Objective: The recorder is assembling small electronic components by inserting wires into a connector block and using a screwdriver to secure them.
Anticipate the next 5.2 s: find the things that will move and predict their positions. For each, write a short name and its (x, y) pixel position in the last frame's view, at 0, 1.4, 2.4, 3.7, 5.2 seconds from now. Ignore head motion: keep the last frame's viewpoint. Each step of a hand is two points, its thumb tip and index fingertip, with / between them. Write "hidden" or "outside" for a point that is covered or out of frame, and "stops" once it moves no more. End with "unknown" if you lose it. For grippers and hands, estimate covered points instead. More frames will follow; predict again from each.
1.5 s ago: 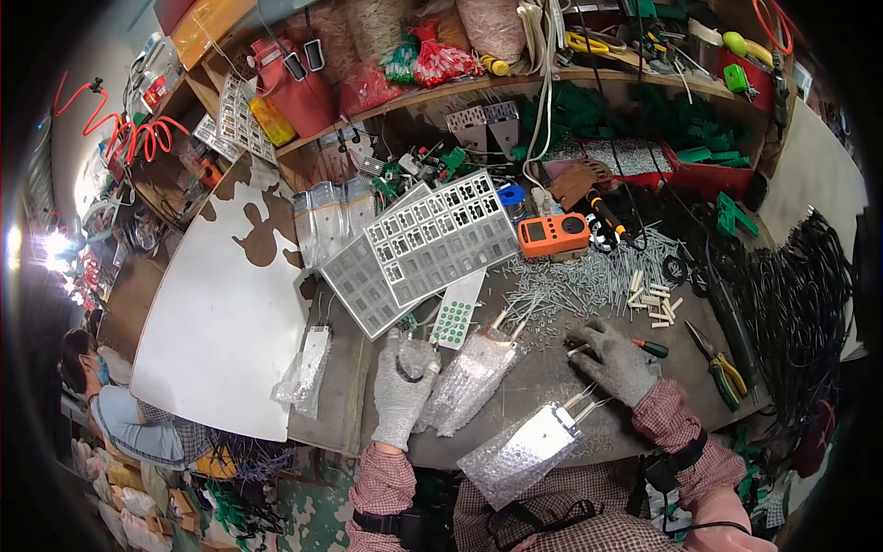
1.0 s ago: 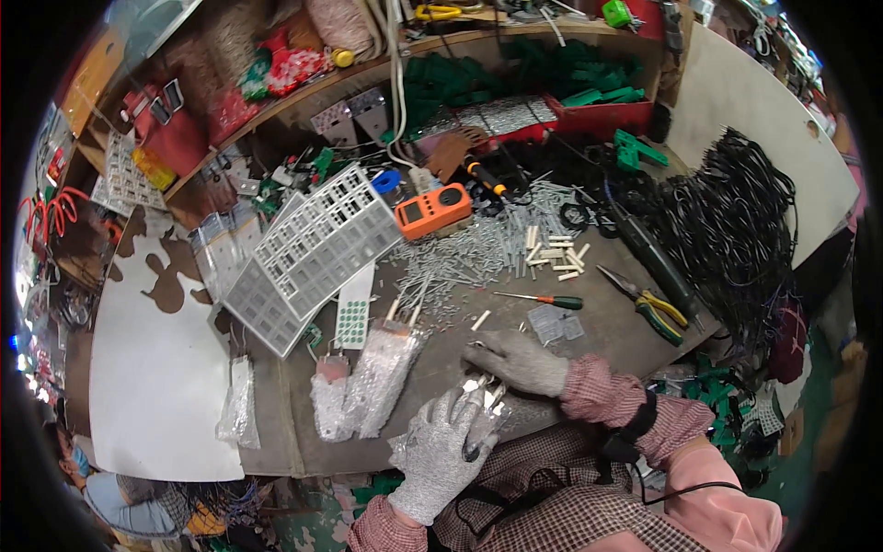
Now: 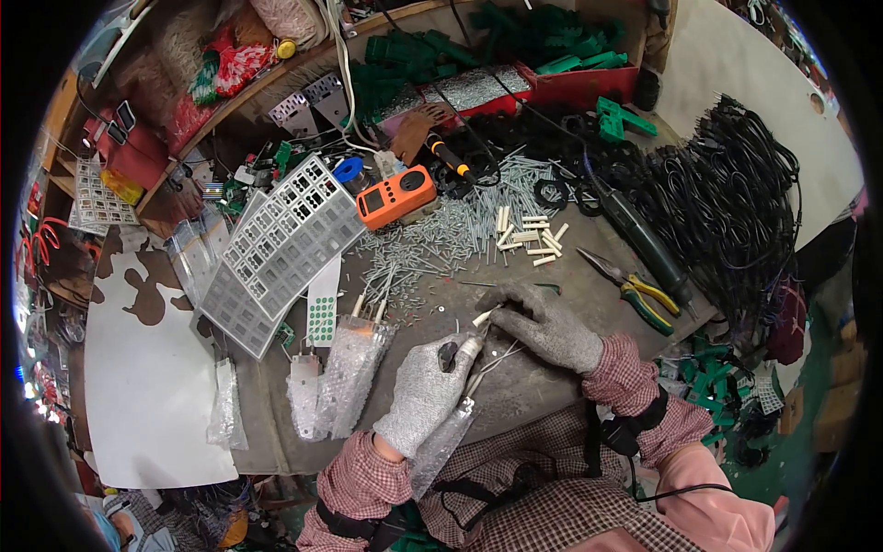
bubble-wrapped metal plates with white wires: (439, 444) (418, 430) (431, 429) stops
short white insulating sleeve: (483, 317) (466, 368) hidden hidden hidden
short white insulating sleeve: hidden hidden hidden (478, 297) (461, 362)
left hand: (471, 342)/(468, 338) (475, 394)/(453, 352) (457, 430)/(418, 374) (463, 320)/(471, 322) (457, 383)/(432, 331)
right hand: (497, 315)/(486, 308) (486, 357)/(475, 347) (529, 296)/(528, 293) (485, 300)/(478, 279) (470, 359)/(454, 342)

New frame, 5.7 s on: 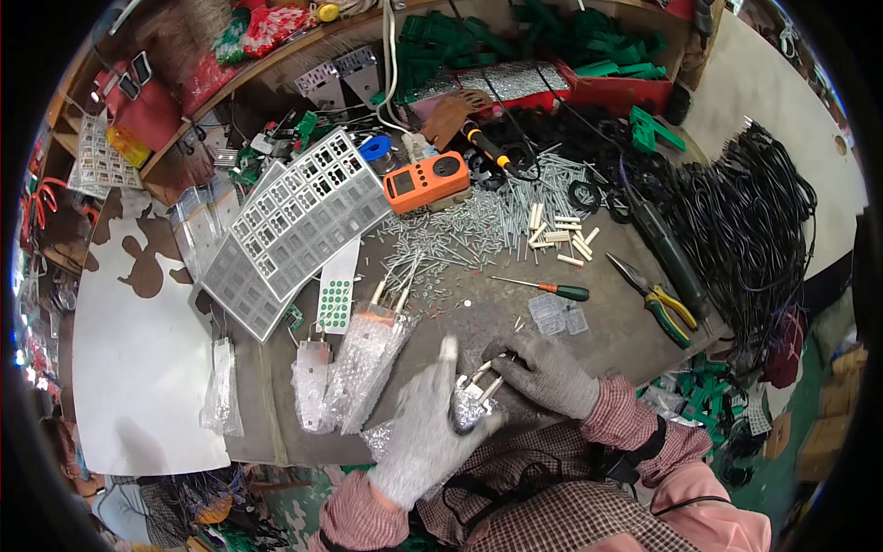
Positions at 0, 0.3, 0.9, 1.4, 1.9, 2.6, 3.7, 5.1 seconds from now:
bubble-wrapped plate with reddish end: (313, 385) (313, 385) (313, 385) (282, 384) (454, 422) (459, 443) (458, 439) (438, 440)
white sheet of green stickers: (337, 293) (337, 293) (337, 293) (316, 301) stops
left hand: (487, 411)/(447, 342) (487, 434)/(436, 362) (424, 406)/(383, 352) (310, 363)/(262, 336) (478, 433)/(451, 375) (505, 364)/(497, 338) (493, 346)/(487, 323) (242, 363)/(214, 363)
right hand: (496, 366)/(491, 353) (480, 370)/(477, 363) (527, 304)/(519, 296) (503, 356)/(485, 353) (457, 326)/(463, 338) (553, 264)/(559, 246) (523, 303)/(513, 281) (546, 292)/(536, 277)

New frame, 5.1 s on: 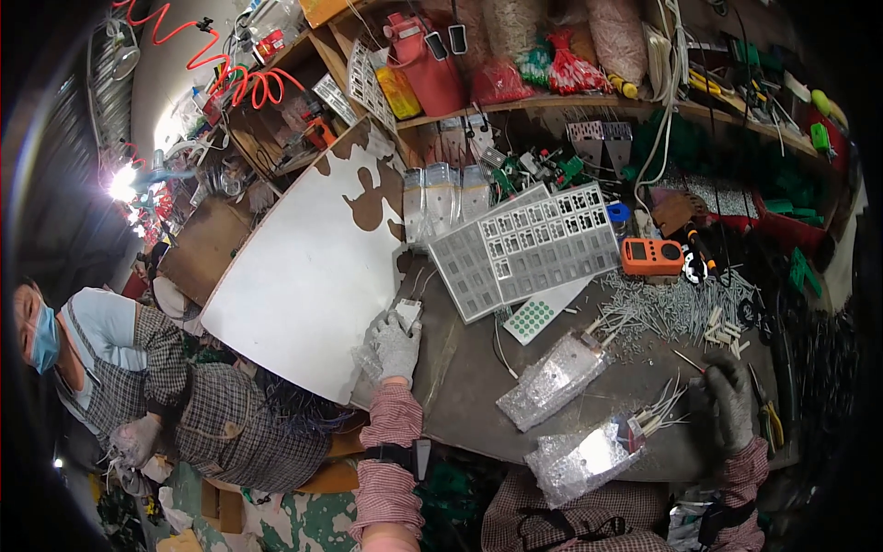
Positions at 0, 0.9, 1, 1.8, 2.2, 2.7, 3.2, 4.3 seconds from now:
bubble-wrapped metal plates with sleeved wires: (555, 379) (555, 379) (555, 379) (555, 379) (555, 379) (555, 379) (559, 362) (584, 365)
single bubble-wrapped plate with two wires: (392, 334) (571, 425) (573, 426) (614, 445) (619, 437) (607, 447) (599, 443) (599, 443)
left hand: (419, 327)/(389, 313) (571, 453)/(548, 389) (573, 454)/(550, 389) (604, 478)/(625, 420) (628, 456)/(633, 409) (633, 449)/(625, 393) (579, 373)/(558, 327) (596, 381)/(577, 329)
right hand: (714, 372)/(709, 360) (637, 409)/(646, 379) (638, 410)/(647, 380) (672, 441)/(677, 423) (694, 395)/(693, 380) (714, 380)/(715, 371) (679, 356)/(672, 347) (610, 332)/(609, 318)

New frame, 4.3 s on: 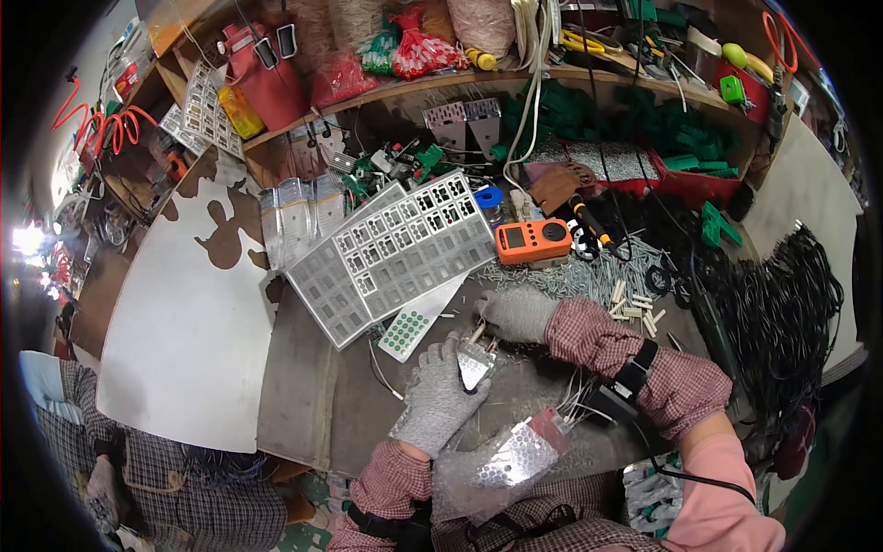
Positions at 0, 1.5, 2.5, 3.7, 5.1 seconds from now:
bubble-wrapped metal plates with sleeved wires: (466, 375) (269, 466) (103, 466) hidden hidden
left hand: (487, 386)/(452, 336) (225, 446)/(245, 413) (169, 514)/(172, 501) (179, 511)/(174, 493) (585, 402)/(577, 387)
right hand: (492, 330)/(489, 314) (237, 421)/(262, 381) (173, 458)/(183, 466) outside (629, 312)/(632, 292)

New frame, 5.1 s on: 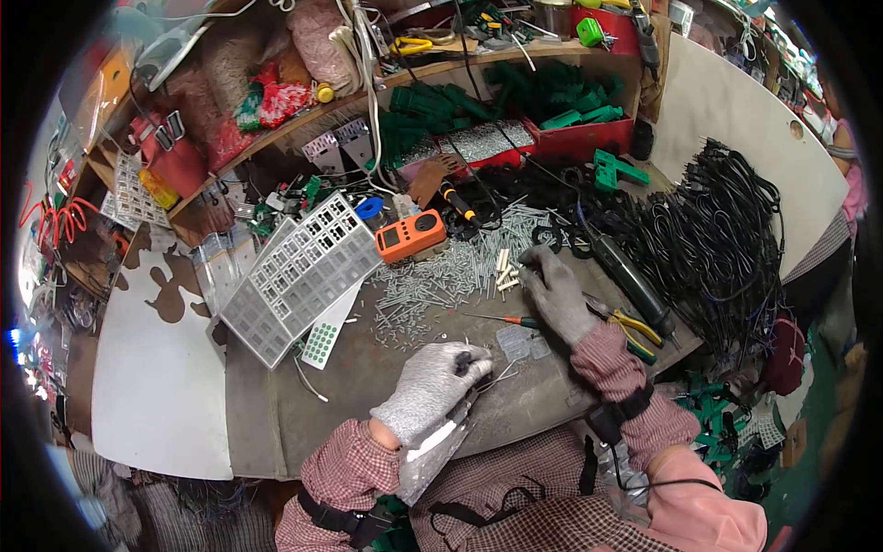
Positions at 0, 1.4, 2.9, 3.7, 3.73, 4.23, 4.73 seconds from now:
left hand: (488, 370)/(482, 357) (465, 381)/(452, 372) (481, 392)/(460, 379) (490, 332)/(480, 335) (490, 331)/(483, 335) (490, 338)/(485, 350) (485, 341)/(478, 351)
right hand: (524, 276)/(525, 256) (478, 373)/(475, 359) (564, 284)/(562, 276) (516, 312)/(512, 299) (515, 311)/(511, 299) (507, 313)/(505, 302) (504, 315)/(500, 301)

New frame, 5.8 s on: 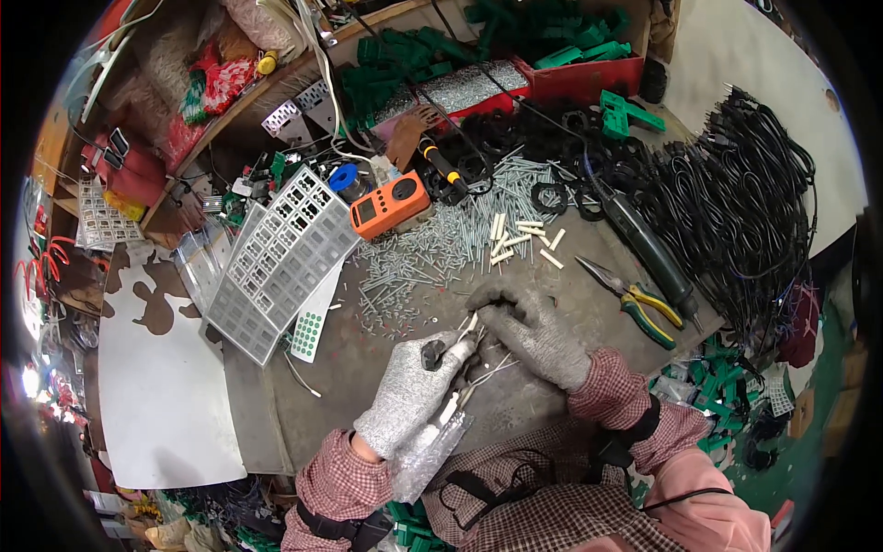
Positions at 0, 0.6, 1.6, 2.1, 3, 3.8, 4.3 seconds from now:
bubble-wrapped metal plates with white wires: (428, 450) (417, 430) (412, 441) (430, 447) (427, 447) (429, 446) (426, 433)
single bubble-wrapped plate with two wires: (425, 442) (417, 418) (315, 413) (314, 431) stops
short white insulating sleeve: (470, 324) (462, 365) hidden hidden hidden hidden hidden
short white insulating sleeve: (552, 258) (552, 258) (552, 258) (521, 272) (457, 300) (439, 368) (436, 381)
left hand: (471, 350)/(470, 356) (471, 405)/(451, 363) (354, 402)/(320, 360) (462, 370)/(446, 362) (456, 330)/(461, 334) (441, 388)/(425, 367) (457, 438)/(402, 382)
right hand: (484, 317)/(472, 306) (475, 355)/(467, 346) (573, 264)/(562, 253) (548, 259)/(549, 243) (465, 298)/(461, 285) (451, 362)/(441, 346) (441, 373)/(441, 370)

